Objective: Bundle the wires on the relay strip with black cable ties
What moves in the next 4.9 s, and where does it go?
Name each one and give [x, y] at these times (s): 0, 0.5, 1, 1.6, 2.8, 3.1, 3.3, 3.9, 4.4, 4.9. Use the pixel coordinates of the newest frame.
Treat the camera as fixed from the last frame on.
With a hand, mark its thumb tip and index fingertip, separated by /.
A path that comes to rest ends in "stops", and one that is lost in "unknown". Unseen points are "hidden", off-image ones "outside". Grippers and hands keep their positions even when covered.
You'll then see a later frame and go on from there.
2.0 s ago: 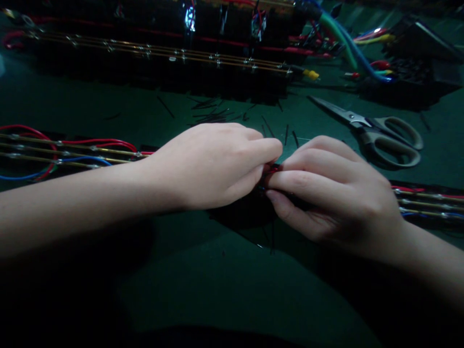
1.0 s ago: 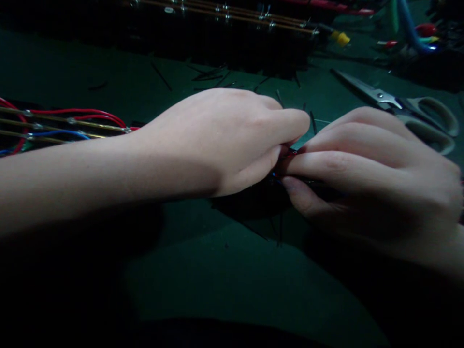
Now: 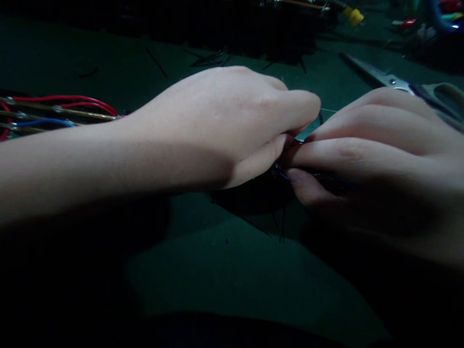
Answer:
long black relay strip with brass rails and red and blue wires: [283, 162] [282, 164] [284, 162] [294, 158] [292, 161] [293, 160] [297, 159] [284, 159] [290, 159] [291, 162]
left hand: [284, 134]/[275, 140] [285, 133]/[270, 146] [282, 134]/[277, 147] [278, 134]/[278, 147] [281, 127]/[279, 137] [276, 117]/[282, 132] [271, 112]/[283, 132] [274, 115]/[277, 139] [283, 122]/[287, 140] [274, 112]/[277, 133]
right hand: [287, 174]/[301, 170] [289, 170]/[291, 171] [294, 168]/[286, 170] [319, 139]/[307, 146] [314, 153]/[297, 146] [320, 149]/[298, 152] [334, 138]/[315, 139] [297, 144]/[279, 157] [313, 140]/[280, 124] [332, 130]/[291, 131]

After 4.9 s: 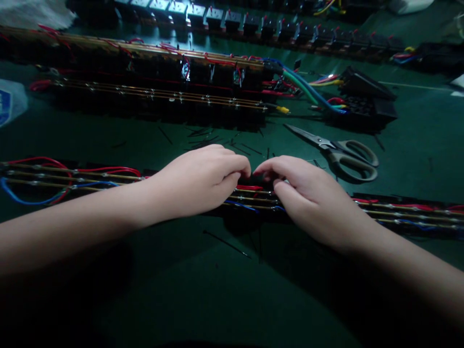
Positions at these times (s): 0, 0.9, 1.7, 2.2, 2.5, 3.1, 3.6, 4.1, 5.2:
long black relay strip with brass rails and red and blue wires: [255, 198] [264, 200] [264, 202] [281, 197] [288, 190] [304, 182] [300, 185] [292, 191] [259, 197]
left hand: [238, 170]/[245, 179] [239, 171]/[246, 182] [253, 218]/[246, 184] [234, 198]/[245, 178] [240, 205]/[240, 163] [286, 191]/[253, 158] [261, 205]/[247, 155] [244, 202]/[245, 158] [190, 159]/[188, 154]
right hand: [274, 178]/[254, 177] [283, 162]/[266, 185] [265, 180]/[260, 187] [372, 187]/[329, 200] [296, 249]/[269, 219] [250, 208]/[237, 193] [219, 237]/[201, 203] [236, 257]/[243, 208] [268, 196]/[270, 186]

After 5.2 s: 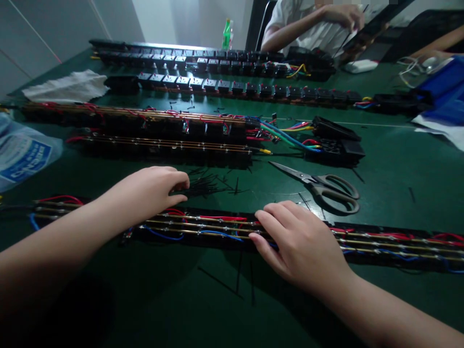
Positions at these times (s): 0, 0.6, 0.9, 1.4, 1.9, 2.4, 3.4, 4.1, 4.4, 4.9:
long black relay strip with brass rails and red and blue wires: [245, 232] [244, 232] [245, 230] [252, 232] [252, 232] [247, 228] [239, 229] [238, 230] stops
black cable tie: hidden hidden [201, 193] [268, 241] [253, 260] [244, 241] [246, 232] [245, 228] [243, 221] [245, 220]
left hand: [187, 195]/[185, 190] [192, 198]/[189, 199] [199, 197]/[195, 198] [249, 267]/[246, 262] [223, 206]/[223, 210] [227, 209]/[238, 201] [237, 210]/[236, 205] [235, 210]/[235, 204] [240, 214]/[240, 207] [238, 217]/[243, 221]
right hand: [252, 230]/[257, 220] [251, 232]/[257, 222] [255, 233]/[254, 218] [261, 267]/[258, 268] [260, 274]/[257, 279] [250, 251]/[243, 246] [246, 237]/[250, 238] [244, 237]/[255, 239] [246, 229]/[248, 229] [243, 226]/[247, 227]

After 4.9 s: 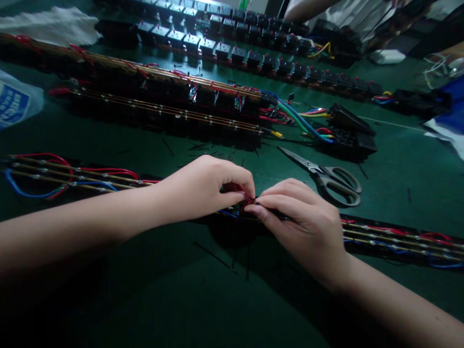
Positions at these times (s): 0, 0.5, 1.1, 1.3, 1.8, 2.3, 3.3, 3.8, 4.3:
long black relay strip with brass rails and red and blue wires: [243, 211] [244, 212] [244, 212] [244, 212] [247, 216] [248, 212] [248, 212] [253, 214] [251, 210]
black cable tie: [252, 201] [254, 202] [255, 202] [255, 202] [265, 208] [258, 202] [255, 199] [253, 197] [251, 183]
left hand: [244, 197]/[250, 202] [245, 198]/[250, 205] [244, 197]/[249, 204] [245, 196]/[248, 205] [245, 200]/[259, 210] [243, 195]/[249, 200] [244, 193]/[255, 198] [242, 197]/[250, 202] [247, 190]/[245, 194]
right hand: [250, 206]/[253, 208] [254, 203]/[256, 209] [252, 203]/[256, 208] [253, 204]/[256, 209] [261, 204]/[267, 210] [260, 203]/[261, 205] [258, 200]/[256, 204] [277, 192]/[276, 200] [267, 195]/[264, 192]

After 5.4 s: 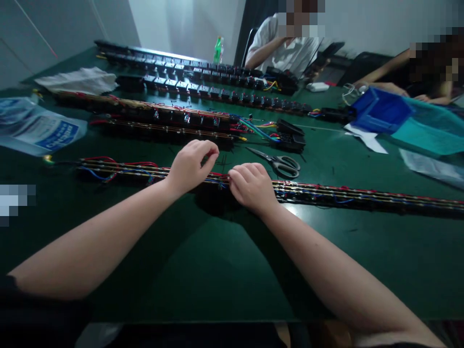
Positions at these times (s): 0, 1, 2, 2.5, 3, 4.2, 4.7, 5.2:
long black relay strip with brass rails and red and blue wires: [279, 191] [289, 201] [299, 198] [297, 210] [285, 208] [282, 208] [277, 206] [277, 205]
black cable tie: [224, 166] [224, 166] [224, 166] [224, 166] [227, 179] [221, 185] stops
left hand: [215, 158]/[217, 158] [199, 205]/[201, 205] [216, 188]/[213, 173] [213, 194]/[208, 185] [212, 197]/[208, 186] [214, 199]/[210, 185] [220, 199]/[214, 186] [219, 194]/[212, 186]
right hand: [230, 179]/[228, 178] [210, 210]/[215, 206] [240, 179]/[235, 178] [245, 181]/[242, 181] [229, 170]/[233, 167] [221, 180]/[225, 178] [220, 182]/[225, 179] [220, 186]/[223, 182]

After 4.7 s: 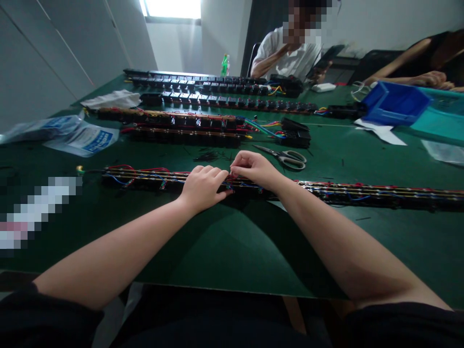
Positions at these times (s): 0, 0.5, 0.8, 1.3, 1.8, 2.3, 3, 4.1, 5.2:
right hand: [230, 170]/[234, 169] [230, 173]/[233, 171] [230, 178]/[229, 175] [231, 175]/[232, 172] [232, 178]/[231, 176] [232, 179]/[231, 176] [232, 181]/[231, 180] [234, 182]/[233, 181] [234, 185]/[232, 182]

